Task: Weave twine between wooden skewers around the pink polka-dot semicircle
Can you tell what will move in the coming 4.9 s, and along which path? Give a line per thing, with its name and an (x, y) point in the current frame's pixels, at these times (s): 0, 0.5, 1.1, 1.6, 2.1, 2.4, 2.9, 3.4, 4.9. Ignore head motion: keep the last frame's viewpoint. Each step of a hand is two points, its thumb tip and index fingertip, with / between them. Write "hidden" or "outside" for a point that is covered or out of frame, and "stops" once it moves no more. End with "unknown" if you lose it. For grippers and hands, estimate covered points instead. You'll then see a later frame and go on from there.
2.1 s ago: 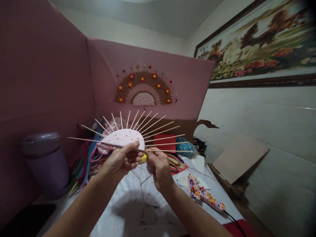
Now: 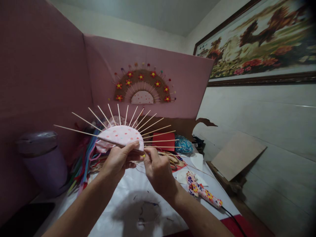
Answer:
thin twine: (142, 160) (143, 159) (143, 158) (143, 164) (145, 165) (147, 165) (148, 165) (146, 166) (150, 163)
right hand: (146, 155)/(144, 151) (147, 154)/(145, 153) (147, 155)/(144, 153) (148, 155)/(145, 154) (151, 153)/(150, 156) (156, 152)/(153, 155) (153, 156)/(152, 159) (149, 156)/(149, 152) (157, 152)/(158, 154)

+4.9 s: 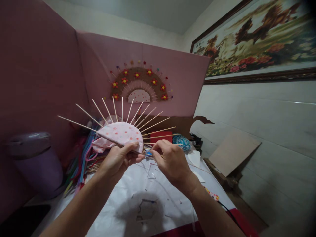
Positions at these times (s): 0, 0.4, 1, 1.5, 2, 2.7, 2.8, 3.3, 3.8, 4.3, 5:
pink polka-dot semicircle with skewer spokes: (122, 134) (115, 131) (110, 128) (111, 127) (115, 128) (117, 128) (117, 129) (140, 141) (148, 148) (149, 150) (136, 139)
thin twine: (147, 161) (152, 150) (160, 143) (162, 140) (157, 141) (159, 144) (159, 143) (156, 157) (162, 158) (158, 161) (152, 166)
left hand: (139, 144)/(139, 146) (133, 141)/(132, 141) (125, 138)/(126, 136) (129, 140)/(129, 140) (126, 140)/(125, 141) (129, 143)/(126, 145) (128, 142)/(125, 144) (142, 155)/(145, 156) (154, 164)/(155, 173) (157, 164)/(162, 165) (141, 147)/(144, 142)
right hand: (154, 150)/(155, 153) (163, 146)/(166, 150) (178, 142)/(179, 145) (182, 131)/(185, 130) (174, 134)/(172, 136) (178, 131)/(178, 133) (177, 132)/(177, 133) (160, 138)/(161, 140) (162, 136)/(163, 139) (162, 137)/(163, 141) (161, 139)/(158, 133)

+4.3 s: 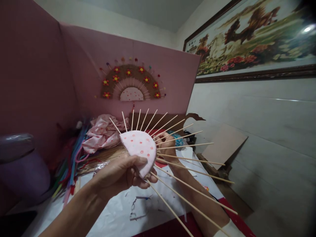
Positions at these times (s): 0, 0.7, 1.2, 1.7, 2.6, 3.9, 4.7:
pink polka-dot semicircle with skewer spokes: (140, 147) (127, 137) (131, 140) (129, 140) (113, 132) (104, 131) (105, 133)
thin twine: (150, 159) (143, 164) (143, 167) (143, 166) (137, 168) (135, 173) (137, 175)
left hand: (147, 161)/(153, 162) (132, 146)/(135, 140) (132, 149)/(137, 146) (132, 147)/(135, 144) (129, 141)/(133, 142) (128, 140)/(126, 135) (130, 142)/(127, 136)
right hand: (154, 135)/(155, 139) (153, 137)/(149, 131) (146, 140)/(145, 143) (146, 139)/(145, 141) (139, 151)/(139, 149) (138, 152)/(138, 145) (143, 149)/(142, 148)

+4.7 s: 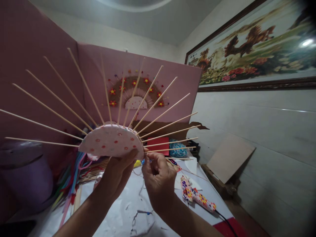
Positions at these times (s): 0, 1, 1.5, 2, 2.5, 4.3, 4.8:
pink polka-dot semicircle with skewer spokes: (113, 141) (115, 140) (112, 140) (120, 139) (126, 139) (130, 144) (134, 147)
thin twine: (142, 186) (140, 176) (140, 178) (140, 179) (142, 178) (135, 183) (135, 183)
loose wooden skewer: hidden hidden hidden hidden hidden (217, 131) (165, 134)
left hand: (136, 151)/(132, 144) (133, 149)/(133, 139) (133, 150)/(132, 144) (133, 147)/(135, 145) (132, 149)/(131, 141) (135, 152)/(136, 145) (139, 155)/(141, 149)
right hand: (148, 158)/(147, 157) (145, 166)/(143, 156) (142, 164)/(141, 156) (147, 169)/(148, 155) (160, 203)/(161, 212) (182, 147)/(177, 143) (153, 149)/(152, 151)

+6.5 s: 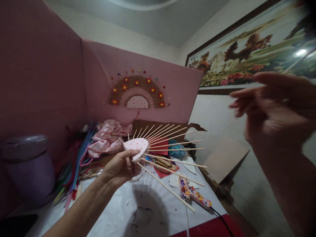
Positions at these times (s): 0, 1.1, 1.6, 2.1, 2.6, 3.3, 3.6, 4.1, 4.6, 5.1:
pink polka-dot semicircle with skewer spokes: (137, 146) (132, 141) (133, 141) (133, 141) (134, 141) (135, 141) (135, 141) (134, 141) (130, 139) (130, 137)
loose wooden skewer: (274, 84) (174, 183) (176, 185) (178, 184) (176, 184) (176, 188) (178, 188) (178, 187) (179, 188) hidden
left hand: (140, 153)/(141, 149) (135, 149)/(136, 144) (136, 150)/(137, 143) (136, 150)/(136, 142) (137, 150)/(138, 142) (137, 150)/(138, 144) (138, 150)/(139, 145) (138, 151)/(138, 143) (133, 147)/(134, 142) (134, 148)/(135, 138)
right hand: (256, 96)/(252, 84) (160, 178)/(160, 173) (159, 179)/(157, 173) (163, 179)/(163, 174) (159, 180)/(157, 174) (160, 182)/(160, 178) (160, 179)/(159, 175) (160, 177)/(158, 173) (170, 183)/(167, 178) (187, 173)/(183, 172)

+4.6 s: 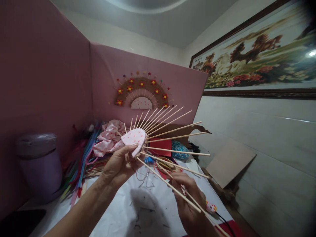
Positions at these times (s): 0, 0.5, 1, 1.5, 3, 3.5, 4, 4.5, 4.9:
pink polka-dot semicircle with skewer spokes: (135, 139) (135, 137) (135, 137) (137, 139) (138, 172) (137, 174) (133, 177) (131, 182) (127, 179)
thin twine: (142, 176) (142, 176) (142, 176) (142, 176) (154, 194) (149, 201) (148, 204) (150, 205) (148, 192)
left hand: (138, 147)/(138, 142) (139, 148)/(140, 138) (140, 148)/(140, 138) (141, 149)/(141, 138) (141, 182)/(146, 179) (139, 188)/(143, 184) (140, 187)/(143, 183) (140, 190)/(143, 185) (136, 186)/(138, 179)
right hand: (175, 184)/(172, 179) (190, 175)/(186, 174) (180, 169)/(179, 170) unknown

